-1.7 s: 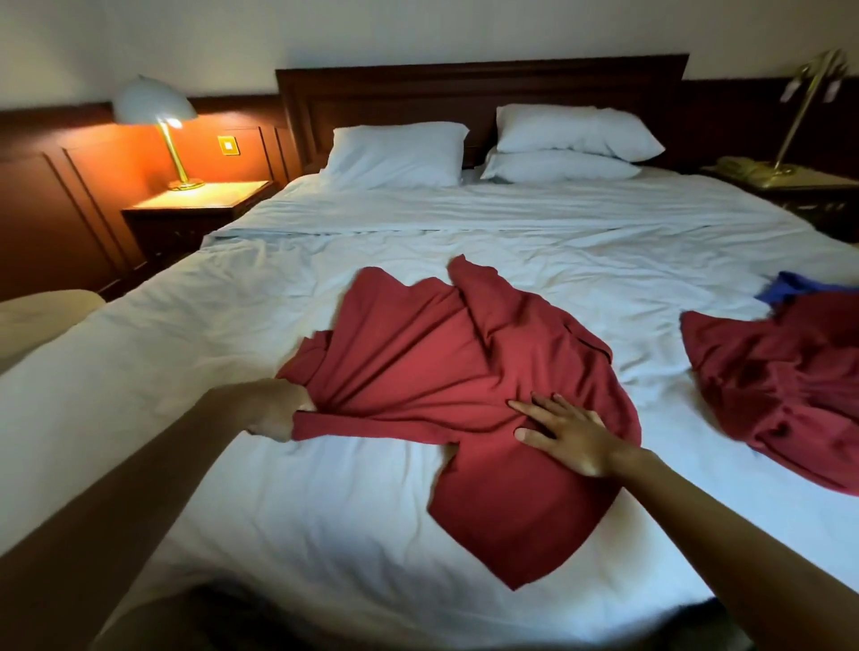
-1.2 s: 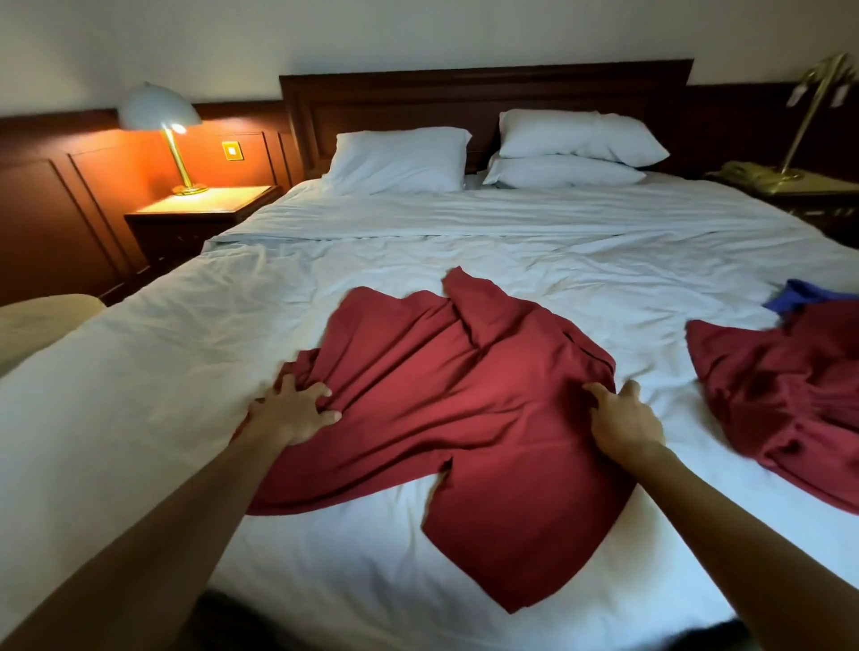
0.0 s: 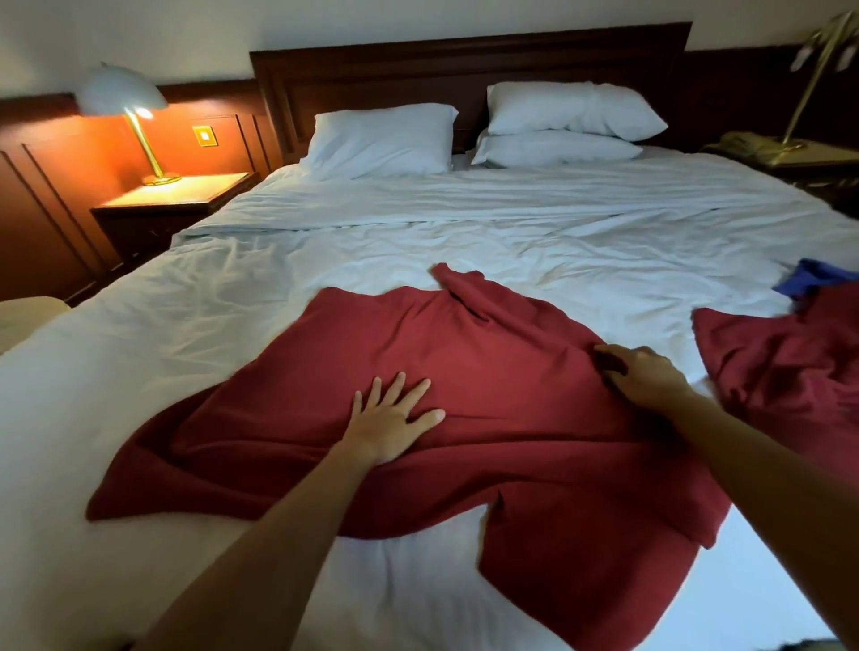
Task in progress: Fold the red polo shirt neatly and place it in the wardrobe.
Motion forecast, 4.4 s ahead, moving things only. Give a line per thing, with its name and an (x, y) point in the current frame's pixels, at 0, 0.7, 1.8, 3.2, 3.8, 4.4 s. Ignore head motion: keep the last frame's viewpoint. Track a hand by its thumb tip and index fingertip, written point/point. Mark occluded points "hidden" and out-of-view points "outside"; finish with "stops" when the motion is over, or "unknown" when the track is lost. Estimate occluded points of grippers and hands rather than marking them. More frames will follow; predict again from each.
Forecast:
red polo shirt: (450, 409) (456, 407) (440, 425) (443, 407) (420, 390) (403, 383)
left hand: (441, 414)/(429, 381) (433, 397)/(420, 369) (362, 450)/(362, 428) (217, 422)/(190, 433) (266, 357)/(253, 377) (323, 319)/(323, 314)
right hand: (609, 375)/(595, 348) (565, 394)/(566, 376) (625, 485)/(624, 430) (418, 431)/(435, 395) (397, 390)/(409, 358) (398, 352)/(409, 328)

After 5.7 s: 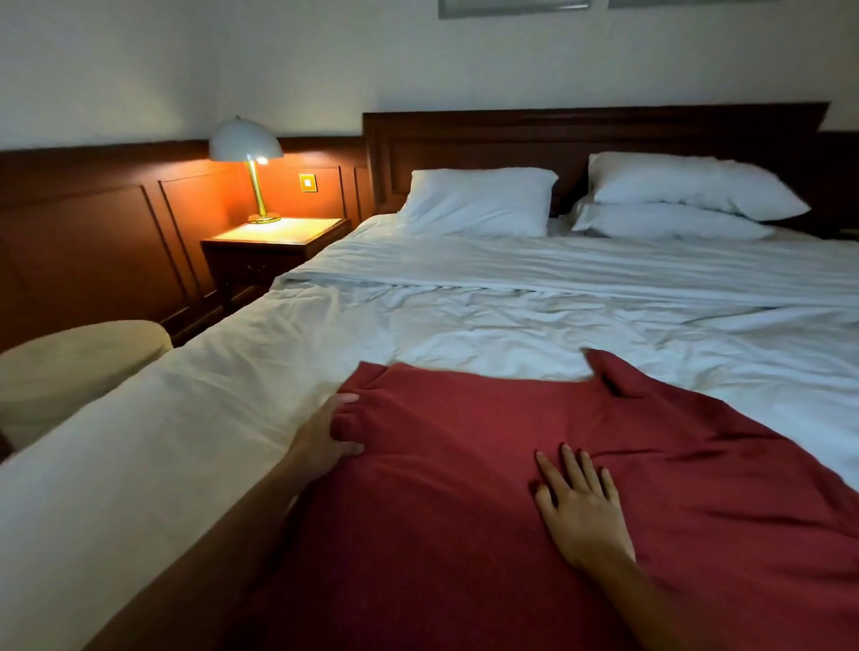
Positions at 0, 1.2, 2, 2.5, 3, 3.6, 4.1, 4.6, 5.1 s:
red polo shirt: (537, 503) (603, 582) (557, 556) (520, 485) (510, 486) (555, 482) (556, 479) (548, 476) (548, 472)
left hand: (360, 457)/(355, 403) (247, 592)/(270, 559) (366, 480)/(359, 453) (401, 386)/(389, 362) (365, 369)/(367, 351) (557, 426)/(547, 390) (559, 412)/(544, 378) stops
right hand: (540, 482)/(544, 445) (545, 577)/(541, 526) (520, 538)/(520, 499) (501, 420)/(506, 387) (500, 416)/(512, 393) (718, 388)/(712, 376) (629, 369)/(634, 353) (601, 375)/(588, 350) (600, 346)/(593, 346)

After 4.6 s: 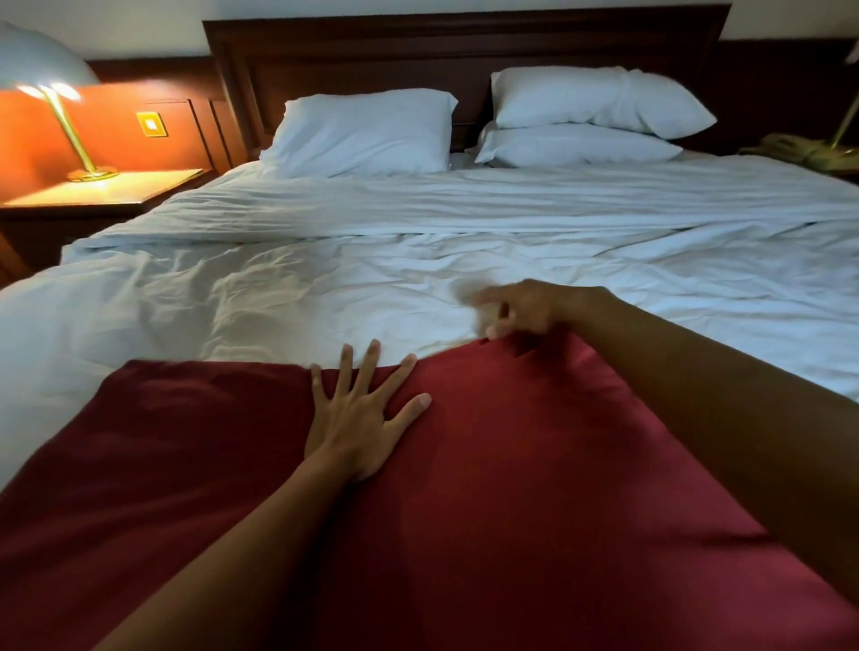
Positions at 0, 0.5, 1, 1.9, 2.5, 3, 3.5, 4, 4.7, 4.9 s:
red polo shirt: (423, 490) (423, 485) (423, 485) (428, 486) (427, 487) (431, 488) (421, 487) (471, 533) outside outside
left hand: (424, 398)/(412, 350) (425, 398)/(413, 350) (425, 397)/(411, 349) (423, 395)/(409, 348) (422, 396)/(409, 349) (422, 398)/(409, 350) (420, 399)/(409, 352) (403, 458)/(413, 402) outside outside
right hand: (489, 336)/(474, 303) (487, 297)/(478, 297) (479, 311)/(475, 277) (558, 311)/(526, 295) (479, 307)/(477, 303) (495, 317)/(497, 309) (502, 292)/(506, 278) (721, 476)/(691, 415) outside/(699, 584) outside

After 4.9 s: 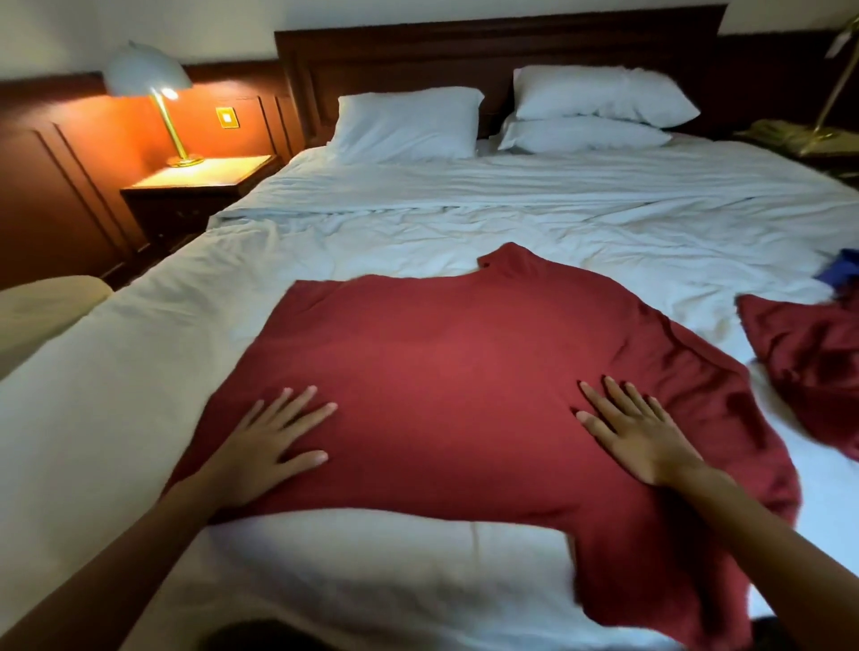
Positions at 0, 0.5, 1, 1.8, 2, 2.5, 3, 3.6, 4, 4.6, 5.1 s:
red polo shirt: (470, 396) (488, 406) (493, 358) (483, 347) (483, 345) (496, 346) (499, 352) (481, 343) (469, 343) (481, 343) (478, 340)
left hand: (320, 458)/(330, 406) (401, 503)/(455, 453) (269, 384)/(282, 383) (322, 370)/(319, 354) (474, 367)/(456, 340) (587, 337)/(556, 328) (559, 318)/(523, 296) (485, 368)/(477, 359) (529, 338)/(500, 346) (528, 321)/(529, 309) (539, 345)/(528, 335)
right hand: (595, 420)/(586, 383) (585, 550)/(550, 473) (675, 345)/(656, 352) (639, 393)/(661, 368) (667, 347)/(662, 319) (689, 382)/(676, 340) (696, 394)/(689, 353) (532, 363)/(521, 339) (569, 303)/(575, 288) (608, 303)/(599, 290) (613, 351)/(621, 353)

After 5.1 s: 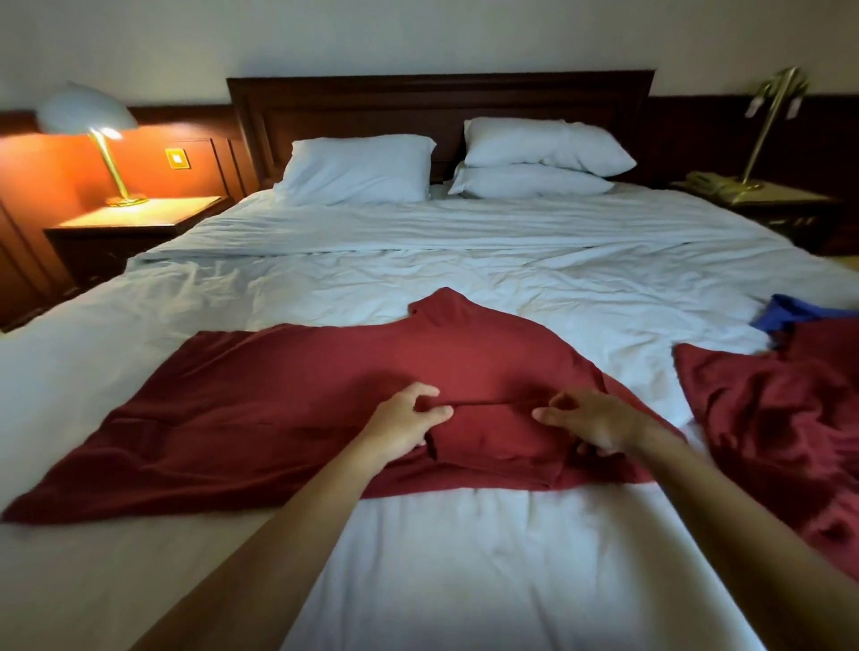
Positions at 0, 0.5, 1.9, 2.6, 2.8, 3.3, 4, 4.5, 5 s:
red polo shirt: (383, 403) (383, 402) (342, 412) (353, 413) (352, 411) (356, 412) (364, 413) stops
left hand: (451, 408)/(443, 395) (461, 447)/(463, 412) (79, 441)/(116, 432) (94, 453)/(101, 405) (80, 457)/(98, 433) (74, 489)/(70, 445) (341, 471)/(343, 427) (126, 465)/(109, 430) (339, 492)/(352, 453)
right hand: (533, 414)/(545, 415) (572, 424)/(551, 414) (399, 456)/(399, 424) (397, 466)/(395, 430) (391, 479)/(391, 436) (390, 496)/(393, 436) (362, 456)/(385, 409) (361, 464)/(384, 412) (420, 454)/(447, 415)

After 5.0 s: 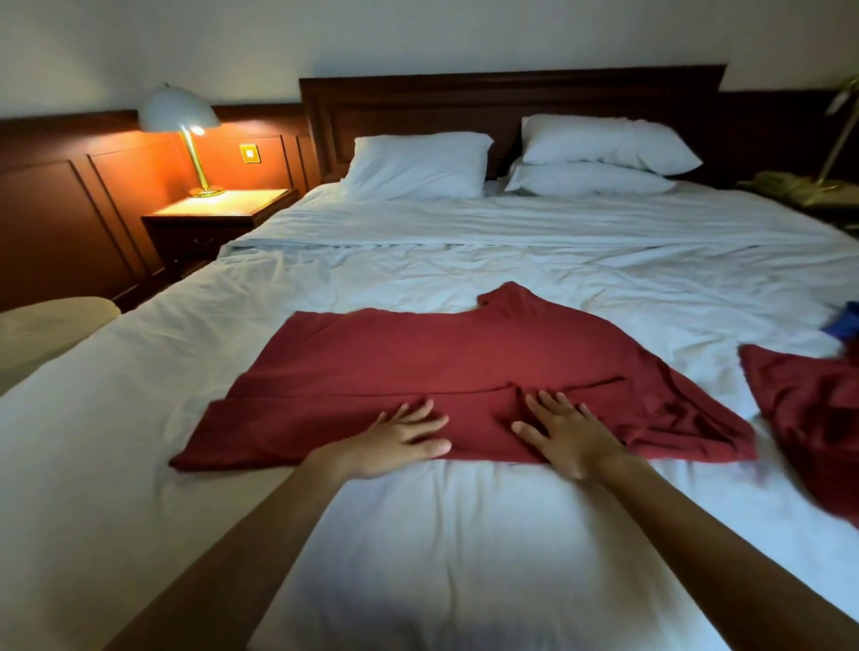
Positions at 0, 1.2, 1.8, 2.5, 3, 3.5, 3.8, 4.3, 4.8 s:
red polo shirt: (463, 383) (481, 382) (479, 384) (464, 384) (465, 411) (475, 453) (457, 437) (465, 438) (464, 438)
left hand: (448, 446)/(447, 419) (540, 403)/(545, 382) (490, 423)/(502, 405) (249, 449)/(311, 403) (255, 526)/(275, 489) (291, 473)/(279, 485) (476, 462)/(462, 432) (460, 455)/(447, 421) (446, 441)/(432, 413)
right hand: (512, 422)/(527, 394) (623, 414)/(612, 386) (594, 435)/(583, 403) (591, 434)/(540, 421) unknown

